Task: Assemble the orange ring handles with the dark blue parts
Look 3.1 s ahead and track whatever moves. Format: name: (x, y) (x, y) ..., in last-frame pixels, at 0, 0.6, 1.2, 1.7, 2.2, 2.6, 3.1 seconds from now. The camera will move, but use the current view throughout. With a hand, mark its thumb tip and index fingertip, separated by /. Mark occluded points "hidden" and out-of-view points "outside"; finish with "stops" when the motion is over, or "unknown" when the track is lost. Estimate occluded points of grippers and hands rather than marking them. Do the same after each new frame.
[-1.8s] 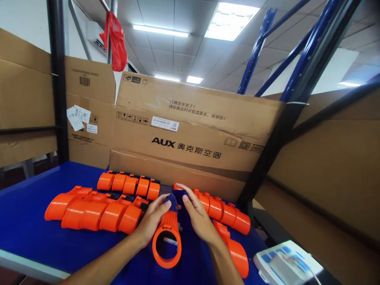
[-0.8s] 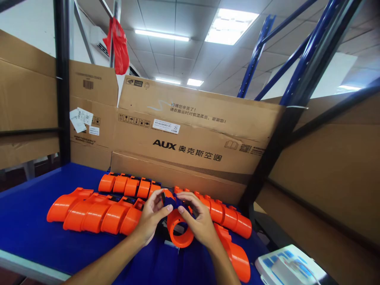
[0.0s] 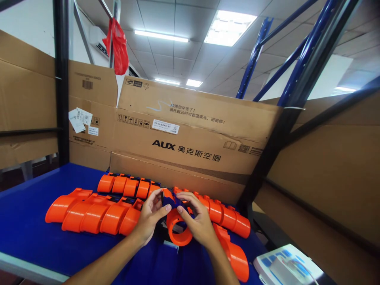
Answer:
orange ring handle with dark blue part: (178, 220) (173, 206) (171, 206) (169, 205) (180, 208) (162, 190) (94, 167)
left hand: (171, 204)/(166, 190) (171, 208)/(166, 187) (170, 204)/(163, 191) (167, 200)/(159, 186) (181, 234)/(176, 197) (155, 206)/(159, 178) (90, 175)/(99, 156)
right hand: (178, 205)/(177, 195) (173, 215)/(179, 191) (171, 216)/(176, 192) (173, 216)/(175, 192) (192, 200)/(184, 190) (196, 197)/(176, 195) (195, 195)/(176, 197)

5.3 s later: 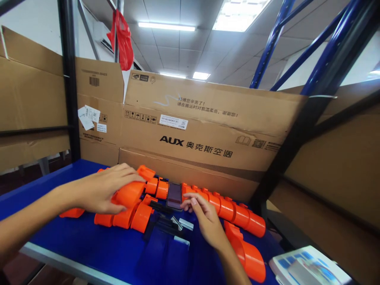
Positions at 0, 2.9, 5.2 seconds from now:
orange ring handle: (131, 191) (158, 191) (178, 225)
left hand: (124, 205)/(144, 185) (152, 175)/(157, 171) (178, 206)/(177, 187)
right hand: (192, 198)/(184, 194) (159, 212)/(155, 205) (181, 227)/(177, 222)

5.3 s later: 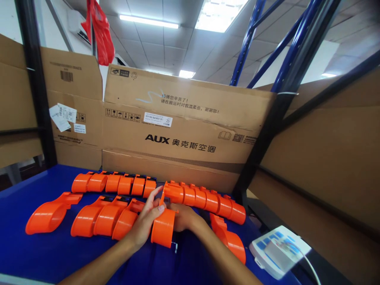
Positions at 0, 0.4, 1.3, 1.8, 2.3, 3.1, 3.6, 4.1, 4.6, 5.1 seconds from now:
orange ring handle: (163, 223) (163, 222) (158, 215) (156, 214) (158, 216) (161, 227) (159, 227) (160, 227) (163, 227) (164, 226)
small metal blade: hidden hidden hidden (169, 202) (171, 207) (181, 190) (182, 190) (180, 190) (179, 188) (175, 186)
left hand: (164, 204)/(164, 186) (163, 202)/(163, 186) (155, 194)/(155, 184) (151, 194)/(152, 185) (156, 196)/(155, 186) (159, 197)/(159, 190) (158, 195)/(158, 189) (158, 194)/(159, 188) stops
right hand: (169, 226)/(164, 220) (167, 223)/(163, 217) (171, 221)/(170, 217) (172, 202)/(174, 203) (171, 218)/(172, 213) (182, 190)/(180, 185) (184, 189)/(184, 185) (182, 191)/(182, 187) (187, 188)/(186, 187) (184, 192)/(181, 185)

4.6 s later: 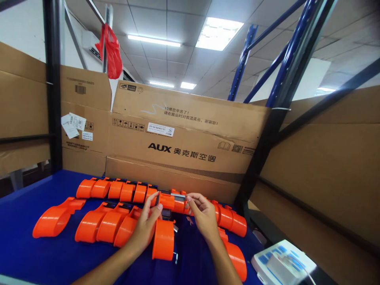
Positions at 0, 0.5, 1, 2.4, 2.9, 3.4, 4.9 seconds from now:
orange ring handle: (164, 235) (164, 234) (164, 240) (153, 235) (160, 238) (167, 245) (162, 254)
small metal blade: (179, 196) (176, 194) (171, 197) (162, 192) (169, 195) (171, 199) (167, 203)
black plastic strip: hidden hidden hidden (172, 221) (186, 194) (173, 203) (167, 209)
left hand: (161, 203)/(159, 192) (161, 203)/(159, 194) (164, 206)/(164, 197) (154, 201)/(152, 191) (161, 204)/(160, 195) (168, 212)/(165, 198) (168, 214)/(166, 210)
right hand: (187, 196)/(186, 195) (184, 200)/(181, 193) (179, 206)/(175, 201) (178, 226)/(178, 222) (189, 199)/(188, 193) (179, 208)/(176, 201) (179, 237)/(177, 236)

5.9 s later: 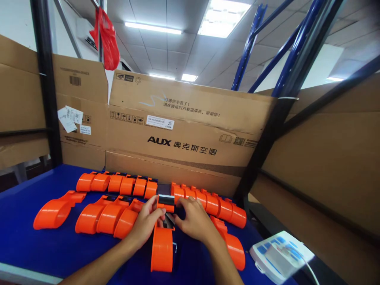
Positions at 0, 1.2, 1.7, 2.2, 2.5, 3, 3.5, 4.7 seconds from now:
orange ring handle: (162, 245) (161, 241) (162, 241) (163, 243) (161, 252) (161, 247) (156, 246) (158, 243)
dark blue plastic part: hidden (176, 204) (174, 208) (173, 202) (177, 212) (167, 208) (162, 204) (163, 201)
left hand: (166, 207)/(166, 203) (166, 203)/(164, 195) (166, 203)/(163, 195) (166, 203)/(161, 189) (172, 215)/(166, 190) (170, 207)/(170, 194) (160, 199)/(163, 191) (160, 199)/(161, 191)
right hand: (177, 212)/(177, 209) (175, 205)/(179, 211) (172, 207)/(178, 213) (182, 195)/(178, 189) (180, 200)/(172, 191) (170, 203)/(175, 202) (183, 234)/(174, 230) (177, 215)/(176, 216)

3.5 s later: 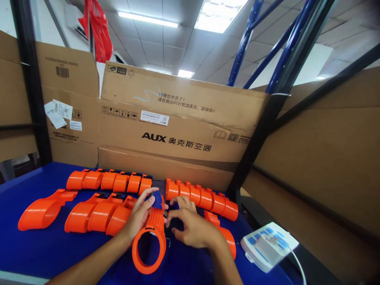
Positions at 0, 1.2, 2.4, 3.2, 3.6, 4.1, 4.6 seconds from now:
orange ring handle: (150, 241) (152, 238) (156, 233) (169, 212) (167, 213) (153, 197) (152, 197)
dark blue plastic part: (157, 199) (158, 197) (163, 194) (165, 195) (166, 199) stops
left hand: (154, 195)/(157, 187) (154, 194)/(156, 186) (150, 192)/(156, 184) (155, 199)/(152, 185) (153, 203)/(151, 184) (156, 198)/(152, 185) (155, 196)/(151, 186)
right hand: (177, 228)/(169, 225) (171, 210)/(170, 211) (169, 201)/(166, 185) (169, 202)/(166, 187) (168, 207)/(167, 185) (166, 210)/(163, 189) (165, 210)/(163, 190)

